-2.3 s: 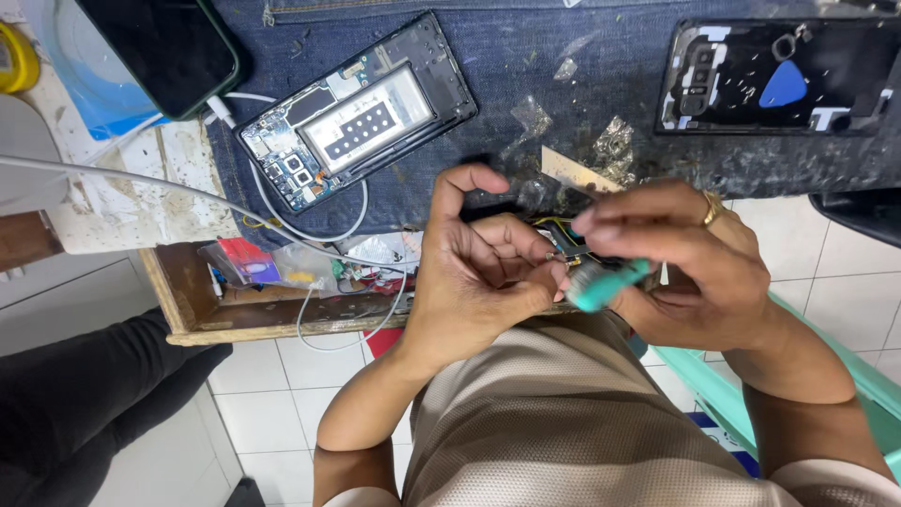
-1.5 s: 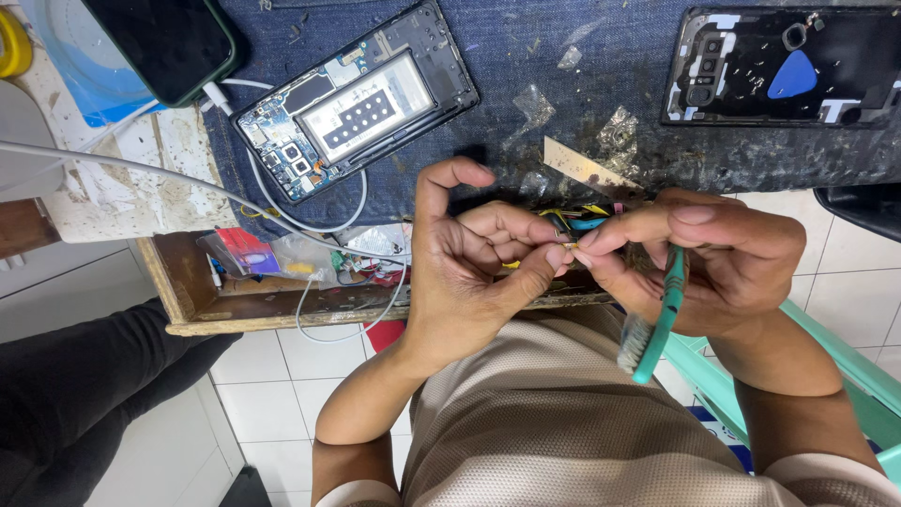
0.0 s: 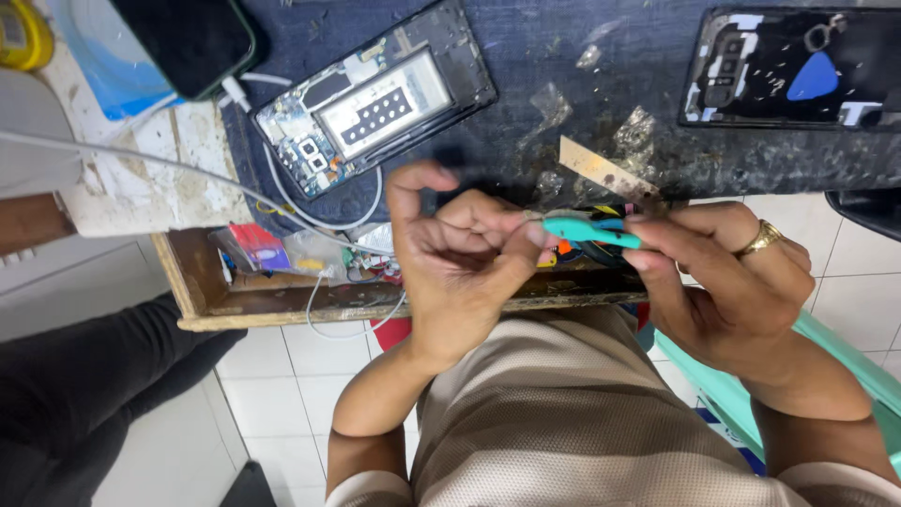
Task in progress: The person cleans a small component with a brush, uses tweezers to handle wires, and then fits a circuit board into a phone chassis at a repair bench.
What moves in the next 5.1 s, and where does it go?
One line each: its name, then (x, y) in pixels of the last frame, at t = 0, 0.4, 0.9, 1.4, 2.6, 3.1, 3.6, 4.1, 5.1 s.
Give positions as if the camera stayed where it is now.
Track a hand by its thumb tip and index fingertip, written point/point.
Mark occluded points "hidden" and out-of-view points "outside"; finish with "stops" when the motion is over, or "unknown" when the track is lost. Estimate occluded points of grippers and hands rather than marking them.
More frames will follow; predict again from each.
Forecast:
teal toothbrush: (608, 235) (568, 241) hidden hidden (508, 232) stops
small flex cable component: (539, 223) (556, 235) (583, 241) (567, 237) hidden hidden hidden hidden hidden
left hand: (529, 226)/(456, 179) (545, 240)/(474, 184) (565, 252)/(500, 196) (551, 251)/(487, 201) (367, 459)/(382, 446) (372, 210)/(358, 204) (352, 208)/(336, 169) (351, 205)/(341, 181) (422, 234)/(408, 199)
right hand: (638, 249)/(645, 226) (584, 265)/(606, 210) (591, 245)/(609, 230) (589, 246)/(591, 214) (400, 143)/(416, 142) (395, 149)/(416, 155) (390, 143)/(409, 141) (393, 130)/(410, 123) (437, 150)/(373, 69)

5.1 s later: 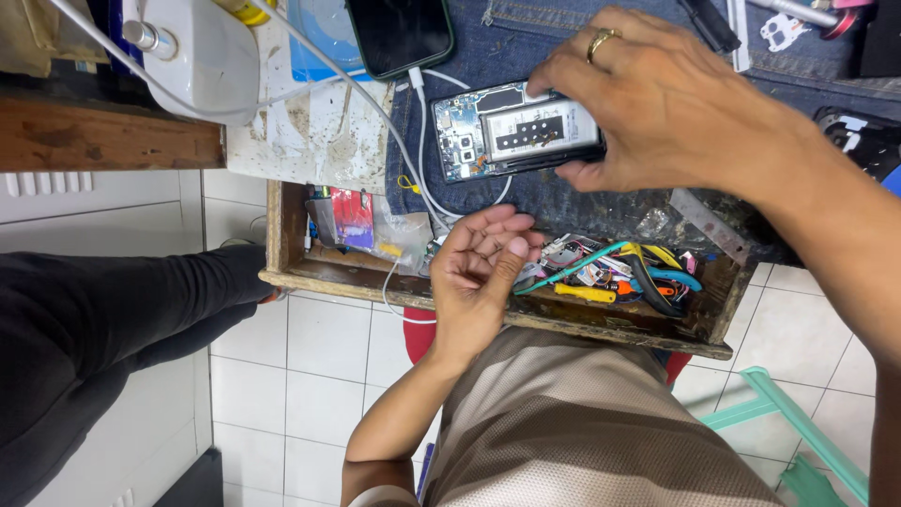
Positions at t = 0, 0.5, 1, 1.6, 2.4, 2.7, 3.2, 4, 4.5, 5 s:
opened phone with exposed circuit board: (532, 128) (558, 103) (593, 213) (618, 252) (616, 258) (612, 263) (610, 269) (618, 269) stops
left hand: (520, 242)/(512, 209) (540, 183)/(517, 130) (593, 249)/(577, 183) (598, 286)/(599, 209) (592, 271)/(599, 223) (592, 273)/(596, 224) (586, 274)/(591, 231) (589, 298)/(591, 243) (593, 293)/(598, 239) (600, 291)/(608, 240)
right hand: (570, 170)/(550, 88) (592, 175)/(616, 82) (614, 230)/(657, 111) (608, 272)/(658, 126) (603, 256)/(655, 140) (595, 264)/(633, 156) (594, 259)/(623, 185) (604, 276)/(631, 224) (607, 276)/(633, 220) (623, 262)/(635, 224)

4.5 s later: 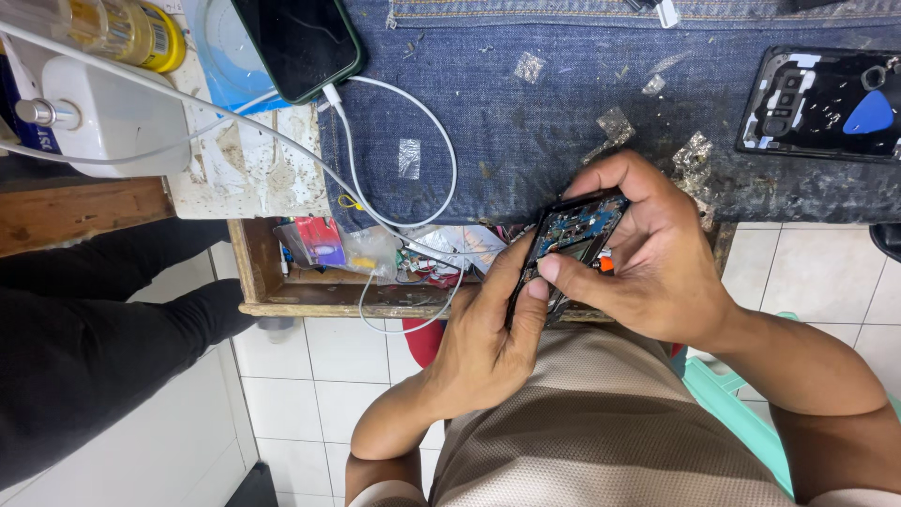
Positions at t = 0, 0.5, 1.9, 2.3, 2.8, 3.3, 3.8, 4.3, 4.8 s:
opened phone with exposed circuit board: (565, 256) (569, 254) (477, 239) (468, 210) (493, 228) (504, 240) (558, 258) (567, 241) (562, 241)
metal tweezers: hidden hidden hidden outside outside outside (705, 250) (663, 229) (655, 232)
left hand: (538, 283)/(537, 226) (544, 280)/(545, 226) (450, 244)/(451, 200) (438, 225)/(435, 173) (475, 228)/(471, 188) (493, 243)/(480, 206) (552, 259)/(550, 218) (555, 242)/(548, 189) (550, 243)/(539, 185)
right hand: (551, 263)/(568, 200) (564, 246)/(572, 204) outside (723, 214)/(758, 176) outside (848, 212)/(793, 228) (714, 257)/(692, 238) (659, 255)/(666, 224) (657, 251)/(661, 223)

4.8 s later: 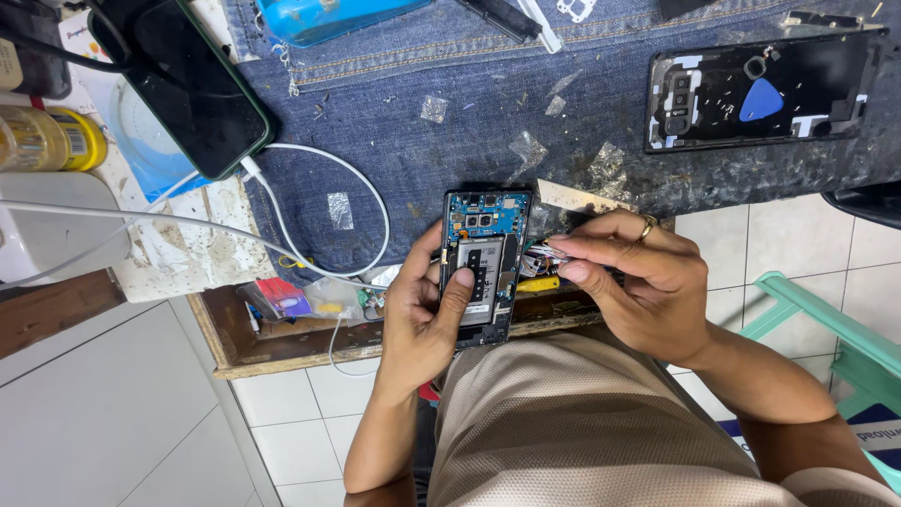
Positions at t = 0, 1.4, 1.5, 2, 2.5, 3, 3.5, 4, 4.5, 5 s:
opened phone with exposed circuit board: (483, 268) (481, 273) (481, 272) (496, 275) (487, 277) (516, 293) (516, 292) (514, 289) (500, 277) (500, 272)
metal tweezers: (552, 252) (547, 257) (540, 259) (501, 309) (561, 298) (507, 304) (517, 281) (550, 279) (486, 278) (484, 281)
left hand: (470, 272)/(452, 218) (464, 280)/(448, 223) (465, 279)/(442, 219) (490, 298)/(486, 295) (464, 301)/(459, 293) (487, 302)/(492, 254) (491, 303)/(496, 256) (490, 290)/(497, 250) (478, 280)/(486, 237) (476, 288)/(483, 240)
right hand: (566, 266)/(562, 240) (573, 274)/(561, 250) (559, 279)/(550, 257) (510, 313)/(508, 298) (572, 305)/(583, 289) (523, 305)/(521, 294) (517, 282)/(538, 232) (557, 288)/(532, 235) (507, 271)/(493, 260) (505, 276)/(494, 269)

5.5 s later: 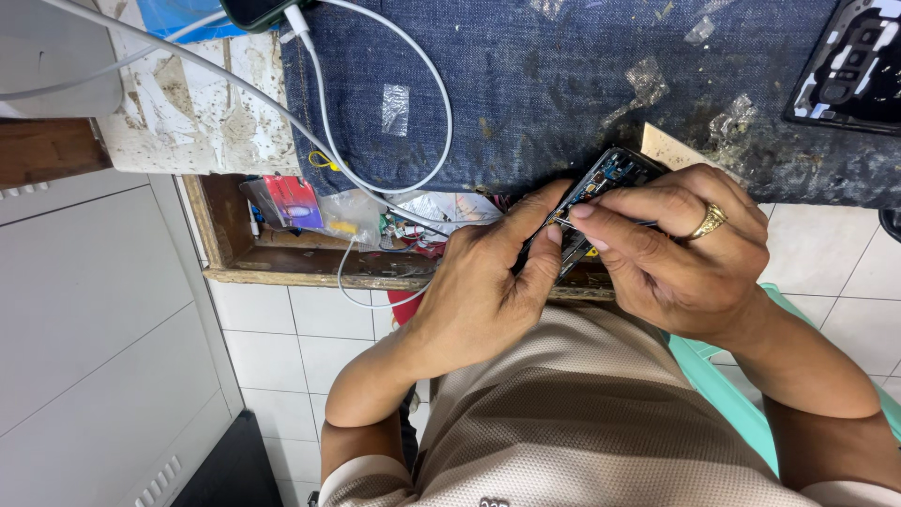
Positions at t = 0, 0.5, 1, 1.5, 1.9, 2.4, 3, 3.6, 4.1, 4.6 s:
right hand: (583, 226)/(576, 213) (598, 223)/(582, 217) (603, 219)/(584, 211) (615, 222)/(584, 213) (613, 216)/(585, 208) (609, 216)/(591, 204) (615, 210)/(592, 204) (612, 224)/(597, 212) stops

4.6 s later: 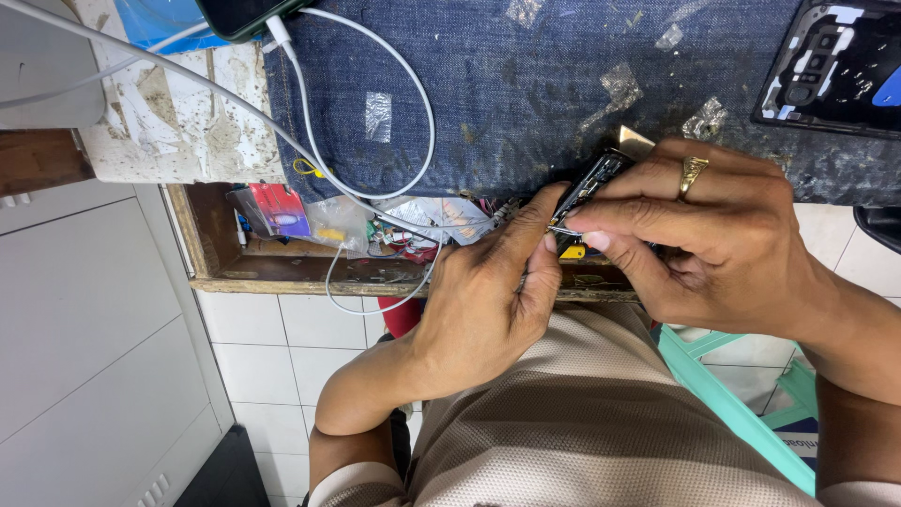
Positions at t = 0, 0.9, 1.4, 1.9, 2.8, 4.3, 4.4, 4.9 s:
opened phone with exposed circuit board: (576, 210) (576, 210) (542, 191) (667, 131) (481, 181) (597, 231) (589, 233) (595, 237)
metal tweezers: (567, 231) (568, 231) (667, 242) (690, 225) (734, 191) (771, 222) (715, 241) (667, 250)
flat metal cutter blade: (635, 141) (635, 141) hidden hidden (718, 140) outside stops
left hand: (546, 247)/(554, 181) (545, 250)/(555, 180) (515, 221)/(501, 142) (668, 313)/(604, 160) (528, 220)/(522, 142) (580, 230)/(597, 204) (582, 233)/(591, 201) (585, 238)/(587, 194)
right hand: (593, 233)/(579, 216) (591, 231)/(577, 214) (625, 247)/(627, 197) (681, 160)/(609, 181) (687, 168)/(707, 143) (684, 181)/(732, 116) (651, 200)/(693, 140) (636, 198)/(663, 150)

